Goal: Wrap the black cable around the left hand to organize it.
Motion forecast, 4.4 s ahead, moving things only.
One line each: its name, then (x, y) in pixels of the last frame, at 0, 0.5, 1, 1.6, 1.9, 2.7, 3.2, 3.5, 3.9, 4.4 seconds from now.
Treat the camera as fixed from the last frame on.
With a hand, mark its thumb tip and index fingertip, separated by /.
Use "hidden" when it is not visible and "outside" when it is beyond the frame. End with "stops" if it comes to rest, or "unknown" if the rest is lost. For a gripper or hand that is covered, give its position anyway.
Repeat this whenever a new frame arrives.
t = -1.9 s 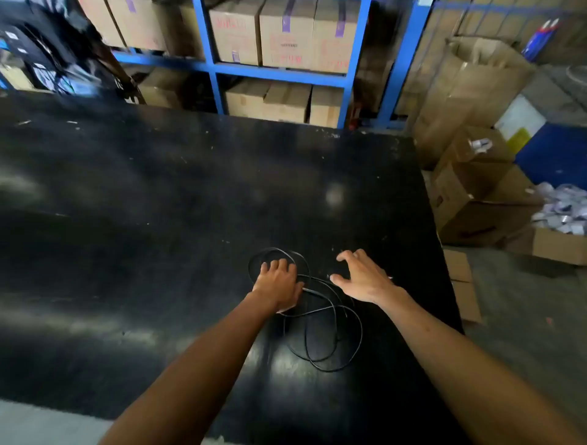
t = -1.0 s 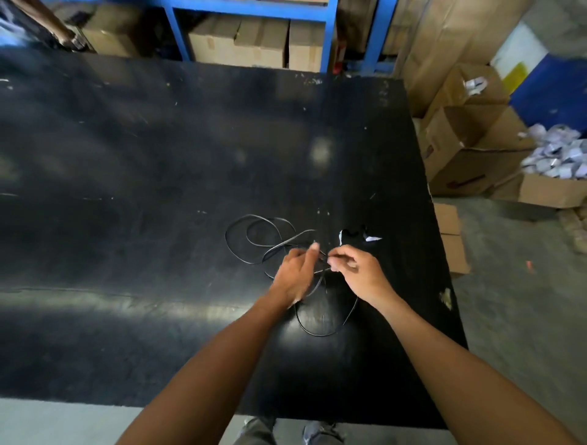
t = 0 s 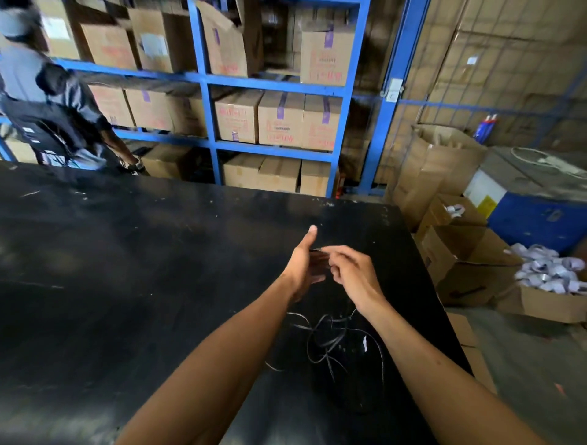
black cable: (330, 335) (311, 328) (315, 322) (303, 321) (304, 323) (281, 255) (294, 312) (273, 270) (289, 202) (285, 283)
left hand: (315, 228)/(335, 254) (284, 206)/(311, 203) (302, 228)/(328, 247) (253, 172)/(277, 162) (283, 182)/(317, 180) (233, 189)/(264, 181) (304, 250)/(332, 279) (268, 218)/(289, 235) (263, 153)/(294, 145) (296, 235)/(310, 259)
right hand: (332, 257)/(320, 251) (314, 276)/(315, 285) (328, 242)/(327, 250) (311, 279)/(302, 297) (321, 268)/(327, 295) (296, 282)/(280, 289) (319, 269)/(340, 273) (315, 234)/(315, 254) (293, 267)/(289, 295) (310, 227)/(321, 239)

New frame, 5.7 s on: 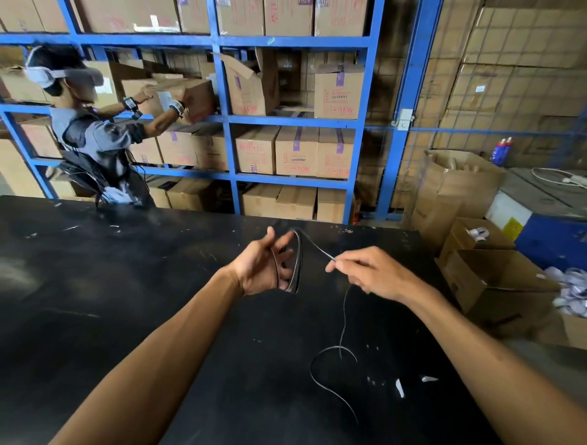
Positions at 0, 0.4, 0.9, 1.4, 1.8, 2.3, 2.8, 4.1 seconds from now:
black cable: (296, 268) (319, 248) (312, 289) (320, 241) (318, 327) (303, 243) (320, 294) (305, 249)
left hand: (276, 226)/(300, 234) (303, 204)/(336, 206) (310, 247)/(326, 273) (300, 210)/(329, 213) (328, 275)/(344, 311) (281, 215)/(306, 222) (314, 244)/(345, 268) (283, 237)/(293, 254)
right hand: (336, 263)/(327, 273) (322, 302)/(325, 326) (344, 259)/(344, 272) (316, 296)/(309, 314) (341, 274)/(352, 274) (330, 283)/(316, 277) (333, 277)/(339, 285) (317, 283)/(321, 280)

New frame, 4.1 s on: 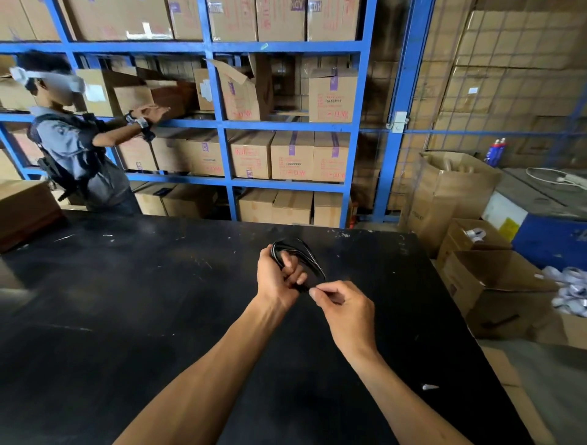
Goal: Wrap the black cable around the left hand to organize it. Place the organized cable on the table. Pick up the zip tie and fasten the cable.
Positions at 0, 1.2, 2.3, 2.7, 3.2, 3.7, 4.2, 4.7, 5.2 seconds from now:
black cable: (299, 259) (313, 279) (390, 365) (371, 371) (367, 355) (369, 364) (386, 362) (388, 371) (391, 365)
black tie with white tag: (400, 396) (400, 396) (400, 396) (400, 396) (400, 396) (396, 386) (394, 347) (394, 335) (401, 350)
left hand: (277, 247)/(287, 264) (282, 265)/(295, 289) (396, 352)/(392, 360) (369, 357)/(373, 364) (365, 341)/(355, 329) (368, 351)/(363, 349) (390, 345)/(377, 337) (391, 351)/(396, 337) (398, 355)/(399, 347)
right hand: (312, 293)/(316, 291) (337, 288)/(333, 281) (403, 339)/(399, 340) (420, 380)/(406, 368) (406, 384)/(396, 372) (402, 390)/(392, 394) (397, 357)/(399, 351) (400, 347)/(400, 339) (401, 341)/(405, 339)

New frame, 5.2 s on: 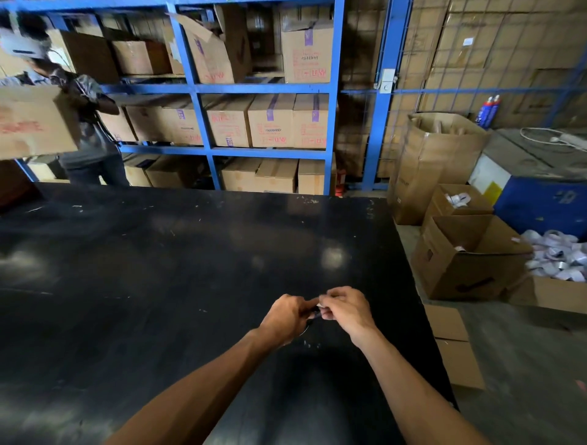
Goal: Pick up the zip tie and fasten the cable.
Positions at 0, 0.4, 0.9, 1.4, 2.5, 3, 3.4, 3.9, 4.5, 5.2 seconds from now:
black cable: (309, 319) (302, 322) (305, 328) (308, 333) (320, 318) (322, 317) (321, 312) (320, 325) (321, 315) (326, 314)
black tie with white tag: (320, 306) (320, 296) (321, 293) (329, 292) (323, 349) (331, 341) (324, 337) (319, 346) (323, 336) (337, 340)
black tie with white tag: (359, 339) (359, 339) (359, 339) (359, 339) (359, 339) (359, 339) (359, 339) (360, 334) (325, 304) (333, 285)
left hand: (315, 310)/(320, 303) (307, 304)/(311, 311) (309, 303)/(311, 312) (314, 304)/(317, 314) (305, 305)/(310, 311) (316, 290)/(320, 305) (311, 296)/(315, 307) (310, 307)/(314, 316) (308, 291)/(315, 304) (319, 293)/(322, 295)
right hand: (321, 297)/(326, 295) (326, 287)/(326, 290) (318, 306)/(317, 290) (327, 290)/(327, 296) (333, 288)/(327, 310) (332, 290)/(330, 298) (344, 282)/(337, 293) (350, 337)/(357, 336) (330, 307)/(328, 304) (335, 299)/(338, 297)

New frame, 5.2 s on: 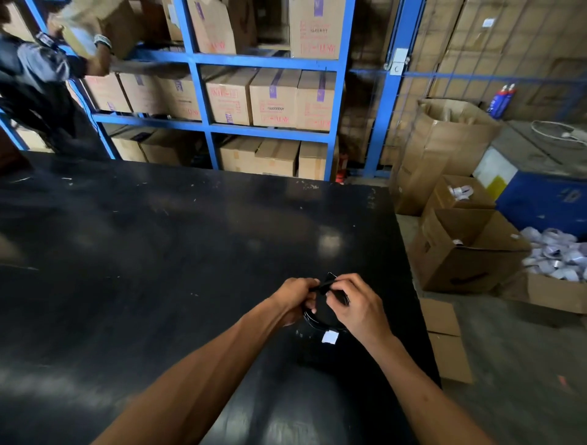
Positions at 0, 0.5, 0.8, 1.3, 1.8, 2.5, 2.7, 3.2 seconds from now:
black cable: (321, 308) (324, 311) (332, 303) (329, 305) (323, 301) (329, 329) stops
black tie with white tag: (330, 336) (335, 340) (343, 332) (323, 328) (303, 317) (306, 325) (306, 327) (308, 330)
black tie with white tag: (330, 279) (332, 278) (331, 275) (333, 273) (348, 285) (352, 327) stops
left hand: (314, 286)/(318, 288) (319, 286)/(322, 289) (328, 274)/(330, 284) (325, 283)/(329, 283) (319, 288)/(318, 300) (314, 325)/(323, 323) (312, 329)/(313, 324) (301, 320)/(294, 319)
right hand: (331, 293)/(334, 291) (335, 292)/(335, 288) (336, 282)/(341, 283) (336, 282)/(337, 277) (346, 292)/(343, 283) (355, 333)/(352, 328) (354, 334)/(349, 329) (356, 342)/(358, 333)

